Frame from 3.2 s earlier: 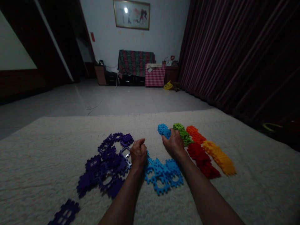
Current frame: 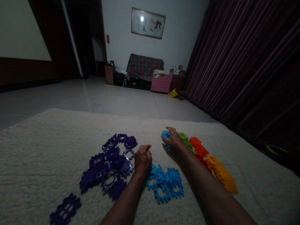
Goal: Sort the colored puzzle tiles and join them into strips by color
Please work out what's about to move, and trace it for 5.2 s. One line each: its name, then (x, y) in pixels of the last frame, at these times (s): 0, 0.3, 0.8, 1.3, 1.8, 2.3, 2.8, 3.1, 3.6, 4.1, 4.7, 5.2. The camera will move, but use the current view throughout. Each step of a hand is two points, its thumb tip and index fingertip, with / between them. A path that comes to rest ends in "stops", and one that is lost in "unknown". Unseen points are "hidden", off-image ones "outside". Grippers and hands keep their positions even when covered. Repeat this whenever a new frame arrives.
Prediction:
light blue tile with opening: hidden (165, 133) (172, 127) (172, 145) stops
left hand: (147, 151)/(151, 146) (147, 152)/(151, 146) (146, 151)/(151, 146) (147, 151)/(151, 146) (146, 151)/(151, 146) (147, 150)/(151, 147) (149, 155)/(152, 149) (151, 170)/(153, 162) (157, 177)/(156, 166) (156, 178)/(155, 164) (154, 179)/(160, 167) (163, 174)/(166, 169)

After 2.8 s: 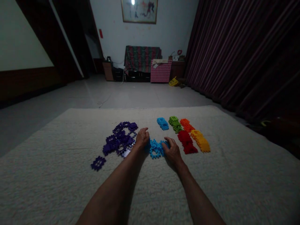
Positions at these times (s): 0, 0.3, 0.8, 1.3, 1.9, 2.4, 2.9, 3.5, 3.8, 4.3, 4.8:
light blue tile with opening: hidden hidden hidden hidden hidden (167, 150) (165, 150) (164, 138) (165, 139) (164, 129) (165, 127)
bunch of light blue tiles: (157, 149) (156, 148) (158, 146) (157, 145) (158, 146) (160, 146) (159, 143) stops
left hand: (147, 133)/(149, 130) (148, 142)/(150, 138) (152, 146)/(152, 140) (152, 146)/(151, 138) (150, 146)/(154, 139) (156, 143)/(159, 141) (153, 141)/(157, 139) stops
right hand: (163, 144)/(163, 138) (155, 157)/(159, 142) (159, 151)/(163, 140) (160, 151)/(162, 138) (162, 152)/(162, 142) (166, 154)/(163, 142) (165, 151)/(162, 145) (164, 138)/(164, 130) (164, 141)/(165, 136) (163, 134)/(165, 127) (164, 129)/(166, 123)

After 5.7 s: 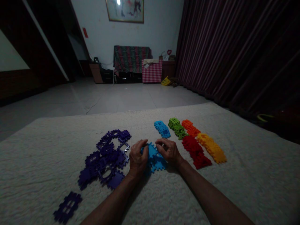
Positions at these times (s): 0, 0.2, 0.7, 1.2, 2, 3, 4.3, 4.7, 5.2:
solid light blue tile: (151, 150) (147, 149) (150, 149) (151, 150) (164, 134) stops
right hand: (157, 145)/(155, 145) (160, 144)/(158, 144) (154, 145)/(151, 148) (154, 149)/(149, 148) (161, 137)/(165, 135) (163, 136)/(167, 127) (163, 136)/(168, 127) (161, 149)/(159, 148) (162, 169)/(154, 156)

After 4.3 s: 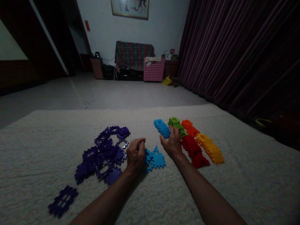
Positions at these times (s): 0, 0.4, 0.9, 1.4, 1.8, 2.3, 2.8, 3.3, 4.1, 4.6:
solid light blue tile: (159, 161) (159, 161) (160, 161) (166, 149) (166, 149) (166, 146) (168, 136) stops
left hand: (142, 143)/(145, 141) (140, 143)/(144, 140) (140, 143)/(145, 140) (140, 144)/(145, 140) (141, 144)/(145, 140) (141, 144)/(145, 140) (141, 144)/(145, 141) (140, 145)/(145, 140) (143, 158)/(143, 147) (147, 173)/(148, 162)
right hand: (163, 135)/(168, 126) (160, 148)/(158, 146) (160, 167)/(152, 154) (165, 152)/(161, 139) (162, 149)/(166, 140) (163, 147)/(165, 138) (164, 137)/(168, 129) (165, 139)/(163, 133) (162, 150)/(155, 147) (157, 163)/(152, 158)

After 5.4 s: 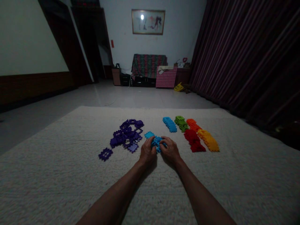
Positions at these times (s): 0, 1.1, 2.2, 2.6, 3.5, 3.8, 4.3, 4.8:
solid light blue tile: (149, 135) (150, 135) (161, 137) (162, 137) (173, 129) stops
left hand: (153, 147)/(155, 137) (149, 140)/(151, 142) (157, 137)/(159, 135) (157, 135)/(159, 134) (149, 135)/(152, 133) (149, 135)/(152, 134) (147, 137)/(152, 134) (148, 139)/(153, 135)
right hand: (161, 144)/(159, 144) (160, 144)/(159, 141) (160, 141)/(163, 133) (161, 140)/(164, 132) (171, 131)/(176, 126) (171, 131)/(176, 127) (174, 132)/(173, 130) (163, 144)/(163, 139)

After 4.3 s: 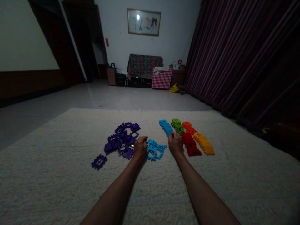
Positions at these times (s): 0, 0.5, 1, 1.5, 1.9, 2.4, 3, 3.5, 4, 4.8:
light blue tile with opening: hidden hidden hidden hidden hidden (167, 144) (168, 143) (169, 143) (171, 134) (170, 133)
right hand: (171, 135)/(170, 133) (160, 148)/(160, 143) (151, 161)/(150, 147) (150, 159)/(149, 148) (151, 158)/(150, 147) (167, 148)/(169, 138) (166, 144)/(170, 138) (167, 143)/(170, 139) (169, 135)/(173, 128) (159, 141)/(157, 137)

